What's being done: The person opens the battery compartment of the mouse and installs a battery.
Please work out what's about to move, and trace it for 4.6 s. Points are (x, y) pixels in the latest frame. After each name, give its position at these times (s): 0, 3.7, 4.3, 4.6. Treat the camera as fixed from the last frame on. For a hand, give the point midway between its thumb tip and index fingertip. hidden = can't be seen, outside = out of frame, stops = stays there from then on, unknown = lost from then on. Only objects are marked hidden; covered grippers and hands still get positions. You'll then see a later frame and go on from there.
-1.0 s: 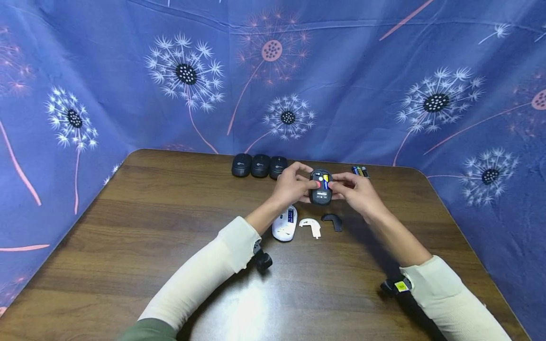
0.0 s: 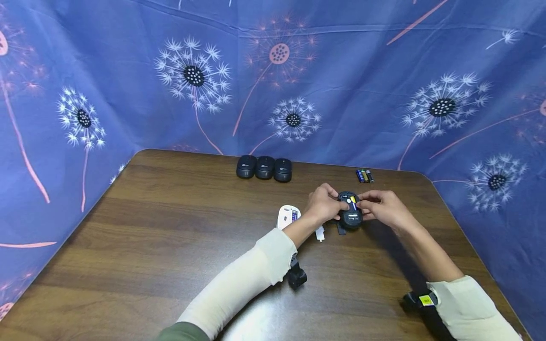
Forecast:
black wireless mouse with blue-yellow battery: (349, 210) (409, 224) stops
left hand: (350, 203) (394, 217) (383, 204) (374, 200)

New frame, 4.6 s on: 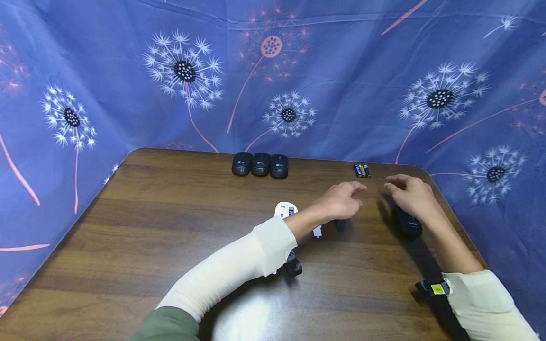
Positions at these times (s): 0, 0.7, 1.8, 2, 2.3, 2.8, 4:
left hand: (371, 195) (353, 185) (316, 172) (307, 169) (294, 168) (282, 170) (289, 172)
right hand: (394, 181) (367, 176) (328, 176) (322, 177) (314, 177) (299, 174) (295, 174)

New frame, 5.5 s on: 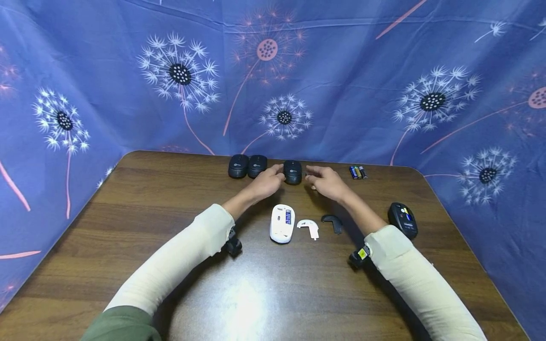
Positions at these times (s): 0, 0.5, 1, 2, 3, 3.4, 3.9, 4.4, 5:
right hand: (311, 171) (310, 174) (309, 172) (310, 166) (307, 168) (304, 168) (303, 167) (305, 162) (311, 157)

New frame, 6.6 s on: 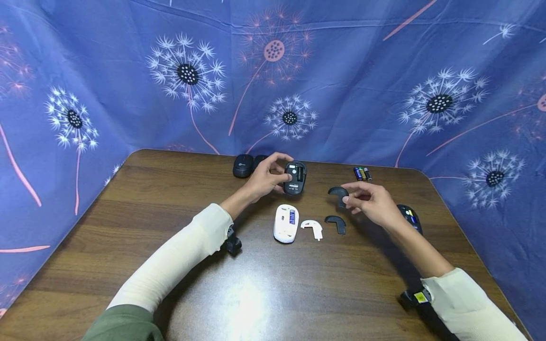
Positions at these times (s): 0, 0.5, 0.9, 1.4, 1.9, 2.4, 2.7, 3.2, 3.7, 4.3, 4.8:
black curved battery cover: (340, 193) (347, 207) (349, 212) stops
right hand: (349, 194) (355, 208) (360, 216) (360, 217) (362, 203) (373, 183) (376, 177) stops

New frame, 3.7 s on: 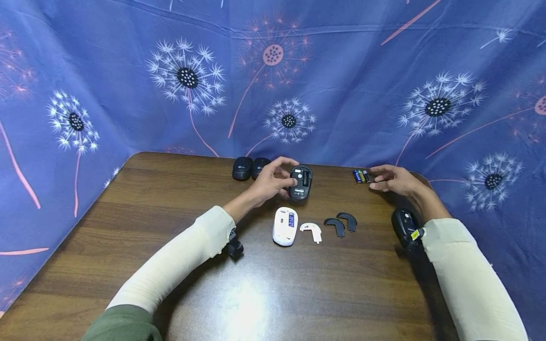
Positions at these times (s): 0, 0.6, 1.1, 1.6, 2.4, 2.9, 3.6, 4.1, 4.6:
black and silver AA battery: (369, 175) (367, 175) (369, 176) (378, 178) (369, 175) (360, 174) (335, 177) (316, 179) (308, 175)
right hand: (379, 178) (377, 177) (377, 176) (387, 178) (382, 175) (367, 173) (341, 177) (321, 177) (313, 175)

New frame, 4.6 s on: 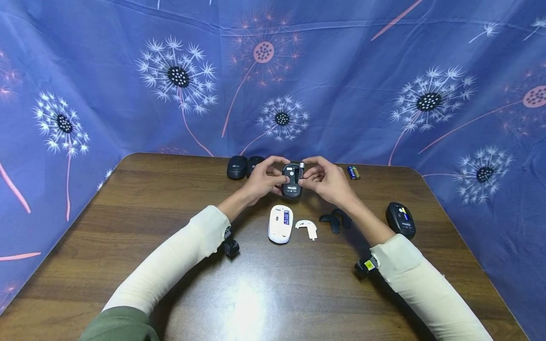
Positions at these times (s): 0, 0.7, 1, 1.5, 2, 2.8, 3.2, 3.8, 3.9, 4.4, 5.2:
black wireless mouse: (292, 180) (291, 180) (291, 180) (290, 179) (291, 179) (292, 180) (288, 181) (278, 183) (274, 185) (263, 190) (252, 207)
black and silver AA battery: (301, 172) (298, 175) (299, 176) (296, 175) (297, 175) (297, 176) (294, 177) (282, 178) (279, 179) (269, 184) (257, 201)
left hand: (294, 172) (294, 172) (294, 172) (293, 170) (293, 170) (294, 171) (291, 172) (279, 174) (275, 175) (263, 180) (254, 198)
right hand: (307, 172) (304, 174) (305, 175) (305, 171) (304, 169) (305, 170) (301, 173) (293, 176) (289, 177) (276, 182) (264, 199)

